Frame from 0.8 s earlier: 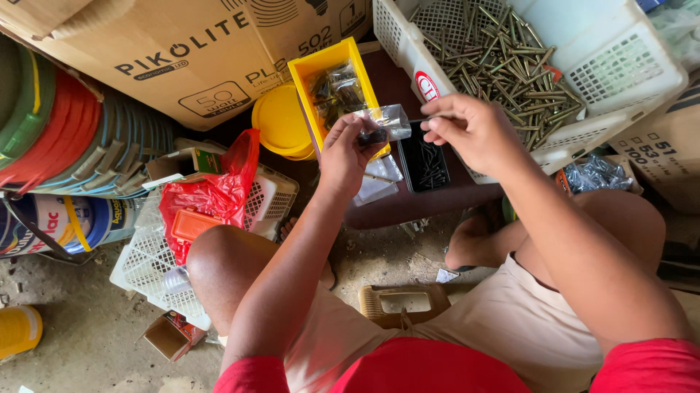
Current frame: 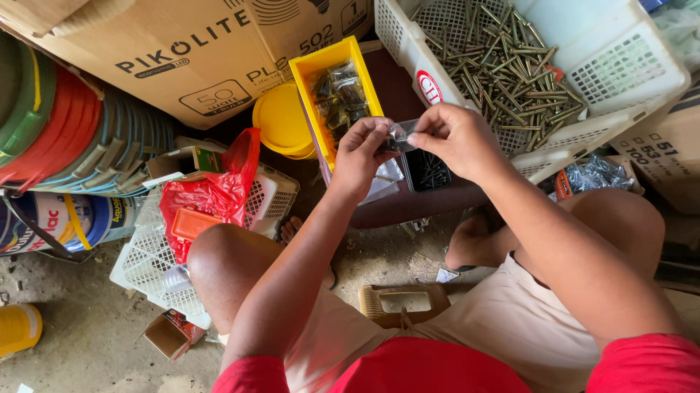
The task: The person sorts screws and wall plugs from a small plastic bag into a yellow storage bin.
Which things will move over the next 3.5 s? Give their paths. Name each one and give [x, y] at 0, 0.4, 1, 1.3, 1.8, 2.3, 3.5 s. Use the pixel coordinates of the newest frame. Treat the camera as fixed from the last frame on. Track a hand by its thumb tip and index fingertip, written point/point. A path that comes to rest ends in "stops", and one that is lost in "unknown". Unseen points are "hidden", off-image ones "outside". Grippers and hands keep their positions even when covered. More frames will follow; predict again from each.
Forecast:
small clear plastic bag: [397, 135] [398, 139] [386, 136] [385, 134] [382, 130] [393, 136] [382, 128]
left hand: [381, 126]/[389, 122] [379, 126]/[387, 125] [364, 121]/[374, 118] [362, 121]/[371, 118] [359, 123]/[364, 123] [378, 127]/[385, 124] [358, 122]/[363, 124]
right hand: [412, 139]/[416, 128] [412, 138]/[411, 129] [412, 153]/[416, 149] [415, 149]/[423, 151] [440, 118]/[435, 111] [409, 138]/[404, 129] [420, 168]/[431, 167]

